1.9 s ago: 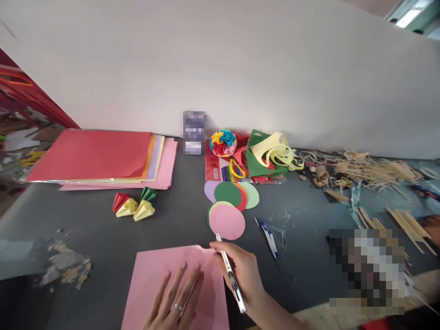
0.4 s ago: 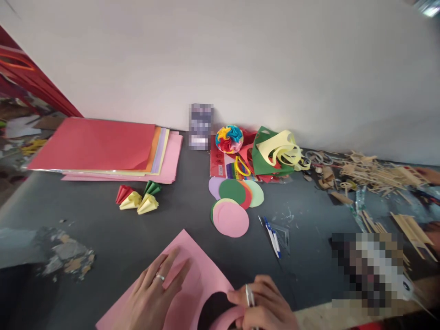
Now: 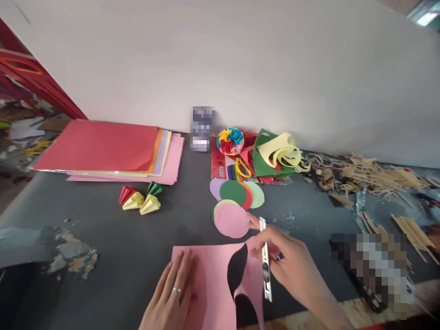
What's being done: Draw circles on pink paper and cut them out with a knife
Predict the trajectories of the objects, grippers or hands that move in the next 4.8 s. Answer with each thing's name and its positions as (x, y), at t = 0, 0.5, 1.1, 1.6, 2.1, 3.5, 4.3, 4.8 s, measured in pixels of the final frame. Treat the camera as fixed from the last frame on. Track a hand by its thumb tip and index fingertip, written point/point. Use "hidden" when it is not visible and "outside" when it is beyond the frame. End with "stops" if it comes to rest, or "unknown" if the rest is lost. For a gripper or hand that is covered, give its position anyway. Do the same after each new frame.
pink paper sheet: (212, 295) (223, 291) (225, 292) (224, 292) (226, 291) (225, 289) stops
silver utility knife: (265, 260) (273, 257) (224, 247) (222, 252) (226, 258) (234, 270) (238, 289) (235, 299)
left hand: (188, 292)/(198, 264) (193, 296)/(200, 265) (197, 288)/(201, 262) (193, 290)/(199, 262) (190, 294)/(201, 261) (193, 289)/(205, 263) (197, 288)/(210, 263) (200, 292)/(213, 265)
right hand: (261, 250)/(257, 256) (243, 245)/(233, 239) (208, 245)/(202, 252) (202, 250)/(200, 254) (206, 253)/(202, 256) (221, 255)/(219, 267) (225, 271)/(216, 278) (223, 278)/(219, 276)

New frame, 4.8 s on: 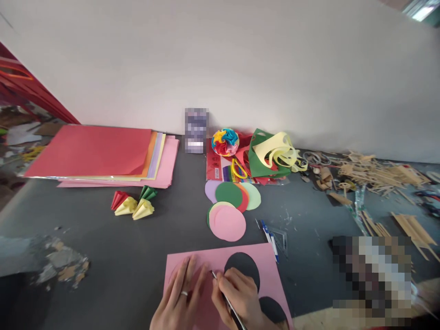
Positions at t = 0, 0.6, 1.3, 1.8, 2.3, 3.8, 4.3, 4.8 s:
pink paper sheet: (221, 293) (218, 297) (220, 304) (218, 311) (211, 313) (211, 254) stops
silver utility knife: (230, 305) (240, 305) (248, 305) (244, 304) (240, 307) (222, 276) stops
left hand: (195, 298)/(207, 271) (202, 308)/(206, 273) (204, 317)/(207, 280) (196, 318)/(204, 286) (185, 320)/(193, 287) (185, 308)/(194, 279) (174, 314)/(194, 277) (175, 314)/(193, 276)
right hand: (218, 283)/(214, 281) (230, 281)/(218, 269) (234, 278)/(230, 269) (230, 276)/(225, 276) (219, 279)/(217, 264) (198, 267)/(200, 271) (203, 267)/(194, 266) (202, 266)/(195, 272)

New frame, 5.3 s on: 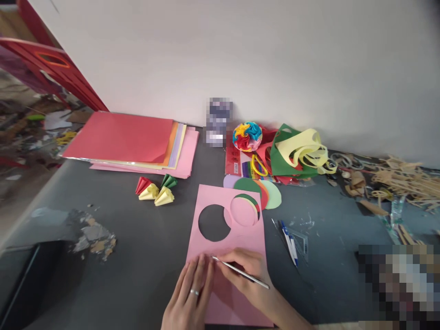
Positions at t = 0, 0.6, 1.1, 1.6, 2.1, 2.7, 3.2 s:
silver utility knife: (241, 272) (247, 277) (254, 287) (254, 303) (255, 315) (246, 323) (268, 279)
left hand: (193, 298)/(213, 266) (193, 297)/(215, 266) (197, 296)/(218, 267) (203, 300)/(222, 268) (209, 298)/(226, 270) (210, 296)/(227, 271) (202, 305)/(222, 281)
right hand: (225, 257)/(215, 264) (232, 263)/(222, 268) (233, 271)/(230, 274) (234, 281)/(230, 285) (236, 286)/(235, 293) (236, 307)/(237, 318) (256, 259)/(255, 243)

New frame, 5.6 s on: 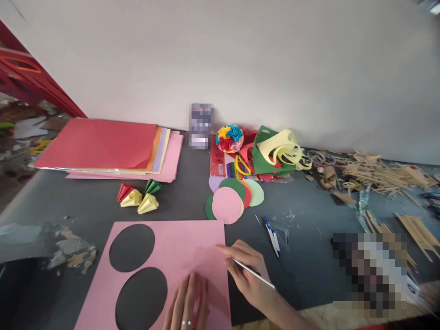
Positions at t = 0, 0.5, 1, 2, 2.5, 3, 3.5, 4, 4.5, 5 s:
silver utility knife: (253, 273) (235, 264) (235, 267) (240, 278) (247, 291) (249, 303) (251, 311) (247, 321) outside (253, 321)
right hand: (224, 258)/(216, 248) (212, 264)/(211, 264) (217, 264)/(218, 271) (223, 271)/(218, 276) (228, 279)/(224, 285) (230, 285)/(226, 292) (234, 292)/(225, 293) (232, 298)/(226, 302) (232, 312)/(232, 325) (238, 306)/(230, 292)

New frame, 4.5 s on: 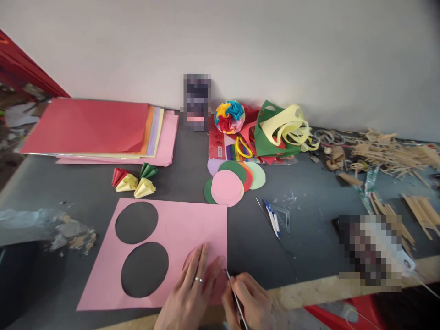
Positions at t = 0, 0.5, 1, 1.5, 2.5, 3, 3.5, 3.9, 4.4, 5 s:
pink paper sheet: (164, 251) (164, 251) (166, 250) (164, 251) (179, 275) (185, 276) (184, 274) stops
silver utility knife: (238, 303) (250, 295) (239, 280) (238, 279) (260, 220) (241, 233) (228, 218) (225, 223) (225, 223) (229, 233)
pink paper circle: hidden hidden (212, 261) (212, 270) (230, 189) stops
left hand: (202, 283)/(218, 261) (203, 280)/(214, 256) (208, 275)/(215, 253) (199, 276)/(210, 253) (204, 277)/(211, 259) (213, 270)/(218, 250) unknown
right hand: (231, 287)/(230, 298) (235, 282)/(228, 270) (234, 270)/(223, 253) (223, 271)/(230, 276) (249, 203)/(249, 193) (220, 230)/(216, 231) (212, 226)/(207, 226) (209, 227)/(206, 230) (209, 228)/(206, 231) (210, 233)/(211, 238)

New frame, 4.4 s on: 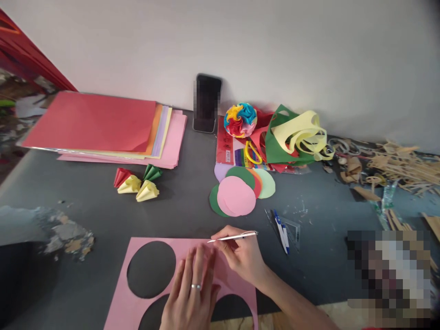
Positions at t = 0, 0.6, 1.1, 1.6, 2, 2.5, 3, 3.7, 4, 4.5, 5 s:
pink paper sheet: (184, 288) (185, 288) (185, 287) (188, 290) (186, 291) (185, 293) (187, 292) (187, 294) (187, 293) (187, 293) (191, 300)
silver utility knife: (233, 237) (237, 248) (244, 252) (250, 264) (254, 275) (256, 292) (254, 305) (250, 311) (242, 313) (252, 293) (261, 301)
left hand: (216, 281)/(215, 254) (216, 281)/(215, 253) (215, 280)/(215, 254) (201, 282)/(217, 253) (202, 282)/(218, 255) (202, 285)/(218, 253) (209, 280)/(219, 255) (211, 278)/(221, 254) (214, 277)/(221, 253) (201, 287)/(222, 266) (202, 288)/(219, 262)
right hand: (214, 241)/(212, 243) (216, 246)/(216, 252) (224, 246)/(225, 254) (230, 251)/(230, 259) (234, 258)/(232, 265) (235, 266)/(236, 277) (236, 270)/(239, 285) (239, 278)/(240, 294) (234, 291)/(235, 303) (245, 270)/(242, 250) (253, 270)/(246, 259)

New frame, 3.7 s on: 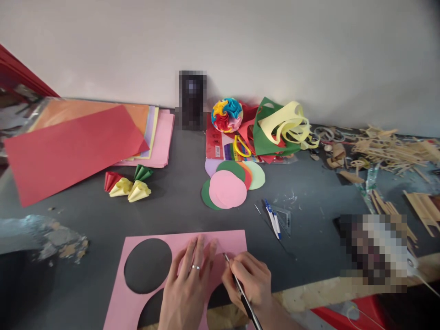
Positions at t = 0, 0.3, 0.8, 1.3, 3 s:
pink paper sheet: (183, 284) (182, 284) (182, 283) (187, 289) (177, 290)
silver utility knife: (243, 293) (236, 296) (244, 276) (251, 282) (266, 263)
left hand: (206, 268)/(215, 245) (209, 267)/(214, 244) (197, 278)/(216, 256) (198, 278)/(212, 253) (161, 263)/(160, 257)
right hand: (232, 265)/(233, 279) (228, 278)/(229, 288) (238, 257)/(233, 238) (244, 256)/(235, 246) (233, 247)/(239, 240)

